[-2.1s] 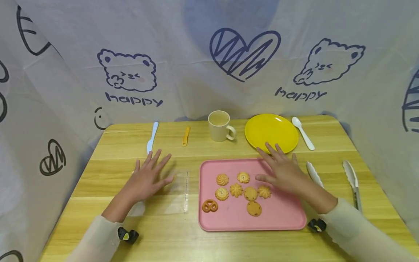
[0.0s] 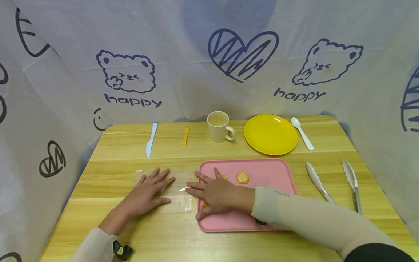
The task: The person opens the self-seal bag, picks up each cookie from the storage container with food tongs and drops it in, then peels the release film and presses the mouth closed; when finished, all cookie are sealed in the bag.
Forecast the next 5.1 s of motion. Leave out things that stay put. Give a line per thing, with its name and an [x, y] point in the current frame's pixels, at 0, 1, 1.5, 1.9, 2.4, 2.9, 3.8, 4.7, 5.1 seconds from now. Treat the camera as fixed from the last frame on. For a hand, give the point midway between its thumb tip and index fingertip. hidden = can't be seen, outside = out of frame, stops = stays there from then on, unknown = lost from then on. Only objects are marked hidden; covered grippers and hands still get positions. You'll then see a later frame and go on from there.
clear self-seal plastic bag: [168, 192] [167, 186] stops
left hand: [174, 185] [166, 178] [164, 176] stops

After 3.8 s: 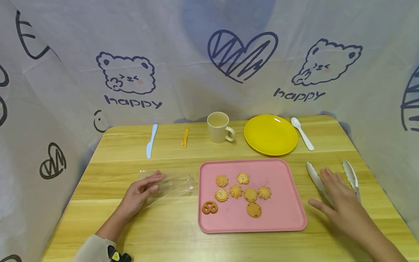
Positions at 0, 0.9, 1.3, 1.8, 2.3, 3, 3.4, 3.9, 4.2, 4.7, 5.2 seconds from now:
metal food tongs with white tips: [340, 192] [343, 201] [343, 201] [345, 200] [336, 196] [290, 188] [267, 182] [254, 179] [249, 176] stops
right hand: [308, 181] [336, 187] [336, 187] [337, 186] [327, 185] [284, 182] [261, 179] [248, 176] [244, 173] [242, 172] [239, 174]

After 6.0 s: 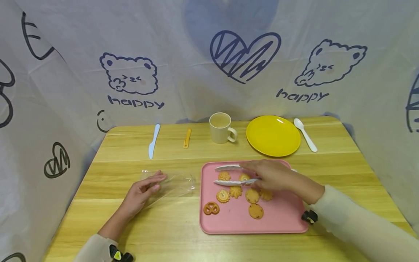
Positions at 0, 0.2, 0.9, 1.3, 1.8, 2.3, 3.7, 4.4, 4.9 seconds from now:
metal food tongs with white tips: [248, 175] [248, 175] [249, 175] [237, 174] [217, 178] [206, 179] [186, 186] [190, 185] [204, 181]
round swirl butter cookie: [224, 176] [224, 175] [225, 175] [215, 175] [194, 180] [184, 182] [165, 192] stops
right hand: [242, 173] [242, 172] [242, 172] [232, 171] [214, 176] [205, 175] [185, 182] [192, 179] [207, 176]

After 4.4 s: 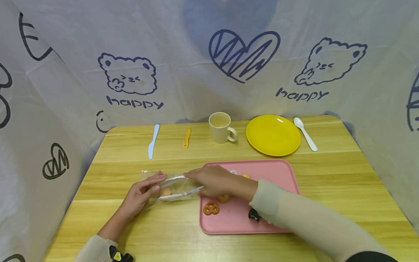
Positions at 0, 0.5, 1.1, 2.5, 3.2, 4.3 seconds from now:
metal food tongs with white tips: [190, 185] [204, 181] [225, 185] [237, 206] [237, 207] [221, 182]
brown pretzel-shaped cookie: [211, 209] [211, 209] [211, 209] [211, 209] [212, 210] [195, 184]
right hand: [191, 180] [206, 176] [223, 181] [236, 200] [237, 202] [220, 178]

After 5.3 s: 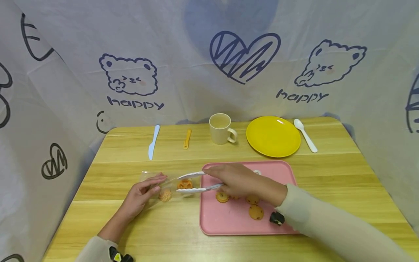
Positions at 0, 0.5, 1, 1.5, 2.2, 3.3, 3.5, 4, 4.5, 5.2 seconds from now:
metal food tongs with white tips: [209, 181] [204, 183] [192, 185] [187, 188] [187, 188] [214, 187] [220, 188] [245, 188] [269, 184] [290, 187]
brown pretzel-shaped cookie: [185, 185] [180, 188] [170, 190] [164, 193] stops
right hand: [209, 177] [205, 178] [193, 180] [187, 184] [188, 184] [214, 183] [222, 184] [243, 184] [263, 182] [283, 184]

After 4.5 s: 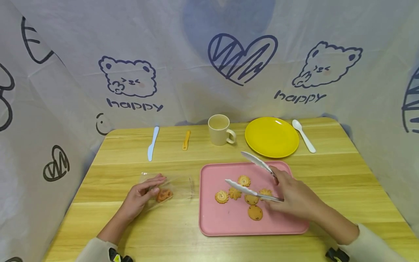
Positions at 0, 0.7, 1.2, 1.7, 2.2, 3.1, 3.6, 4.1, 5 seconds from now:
metal food tongs with white tips: [267, 184] [288, 187] [300, 199] [300, 199] [300, 198] [289, 189] [267, 184] [241, 180] [201, 183]
flower-shaped butter cookie: [266, 194] [266, 194] [266, 194] [266, 194] [265, 192] [256, 184] [235, 182] [210, 181] [174, 187]
right hand: [262, 182] [281, 184] [294, 195] [292, 196] [292, 195] [284, 187] [263, 182] [237, 178] [200, 181]

